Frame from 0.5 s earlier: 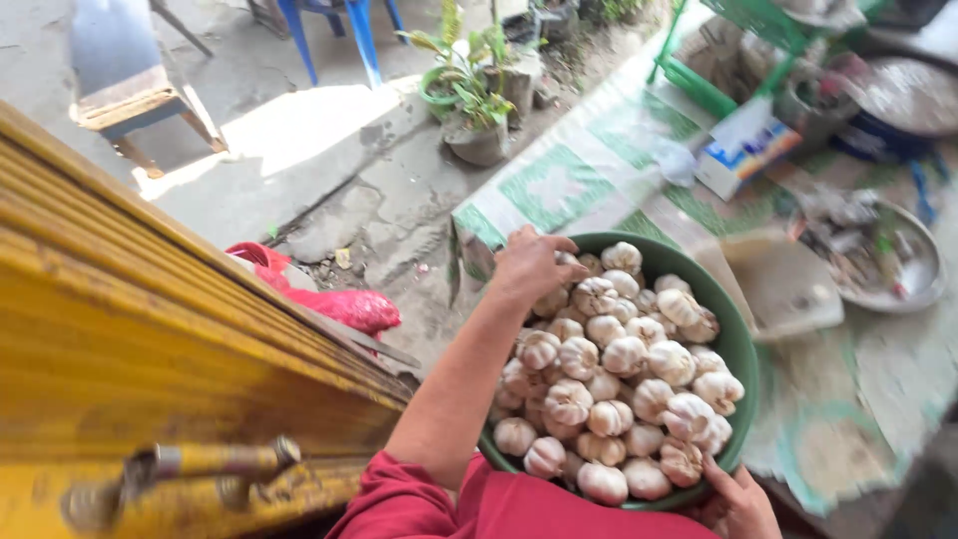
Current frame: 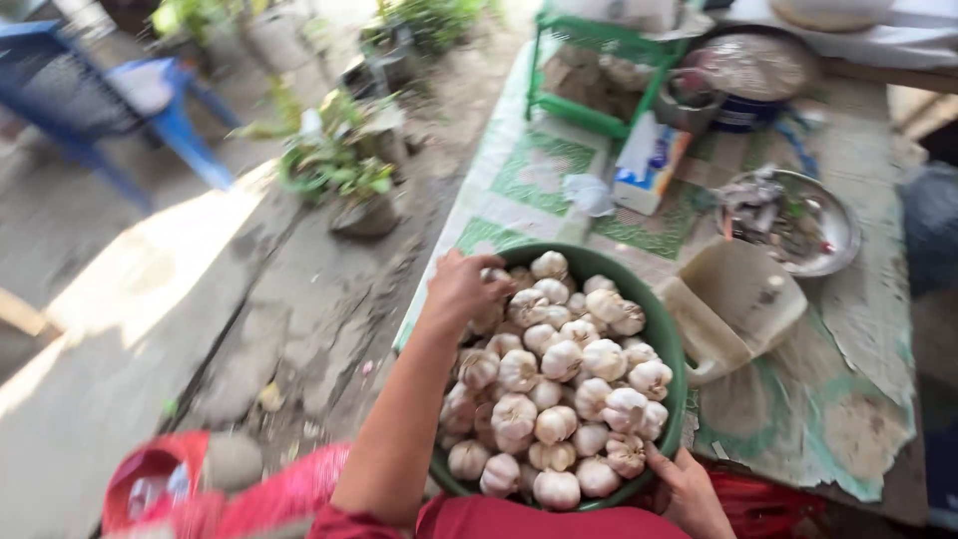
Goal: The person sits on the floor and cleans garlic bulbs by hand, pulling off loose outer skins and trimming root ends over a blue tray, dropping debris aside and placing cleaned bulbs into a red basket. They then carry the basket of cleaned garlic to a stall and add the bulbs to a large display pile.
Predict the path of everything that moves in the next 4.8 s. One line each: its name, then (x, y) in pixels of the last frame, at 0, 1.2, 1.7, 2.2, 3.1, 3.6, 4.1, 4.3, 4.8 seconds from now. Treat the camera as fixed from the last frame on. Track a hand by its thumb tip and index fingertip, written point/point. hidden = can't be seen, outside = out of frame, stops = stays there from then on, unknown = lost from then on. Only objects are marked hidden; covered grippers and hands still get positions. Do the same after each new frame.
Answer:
green basin of garlic bulbs: (554, 377) (454, 271) (416, 229) (352, 163) (449, 12) outside outside outside outside
left hand: (515, 291)/(500, 265) (452, 193)/(457, 173) (410, 152)/(416, 136) (356, 86)/(366, 77) outside outside outside outside outside
right hand: (655, 446)/(640, 424) (504, 355)/(509, 348) (455, 307)/(465, 301) (386, 238)/(400, 239) (492, 52)/(496, 61) outside outside outside outside

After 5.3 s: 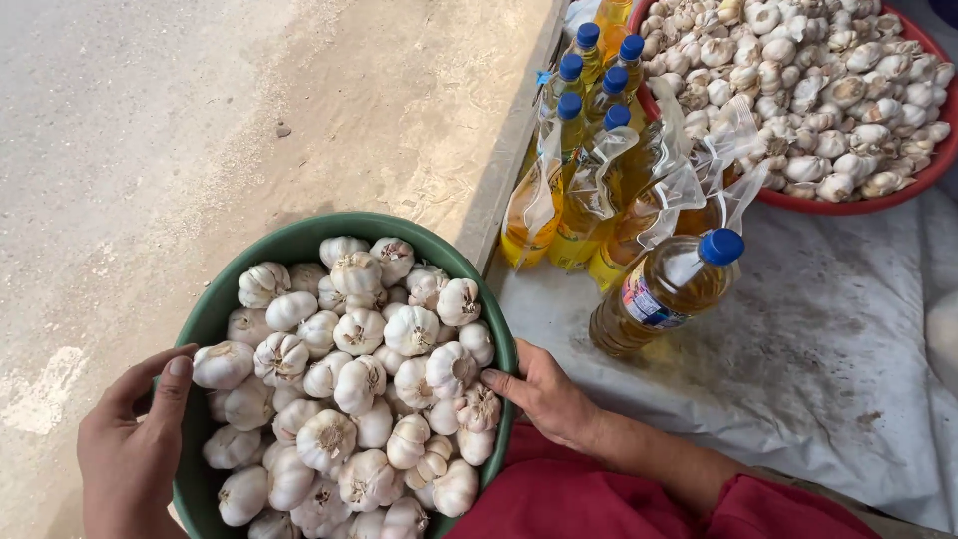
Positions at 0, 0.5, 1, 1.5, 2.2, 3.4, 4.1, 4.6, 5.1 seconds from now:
green basin of garlic bulbs: (344, 383) (288, 350) (319, 209) (364, 117) outside outside outside stops
yellowish garlic bulb: hidden hidden (731, 6) (731, 6) (731, 6) (731, 6) (736, 41) (893, 95) (904, 121)
left hand: (188, 363)/(189, 352) (160, 291)/(166, 290) (242, 128)/(245, 130) (333, 23)/(338, 28) outside outside outside stops
right hand: (486, 376)/(472, 358) (423, 359)/(416, 334) (418, 255)/(421, 242) (427, 189)/(438, 179) (551, 51)/(567, 49) (658, 132)/(677, 101) (684, 114)/(716, 90) (824, 130)/(864, 111) (733, 125)/(759, 115)

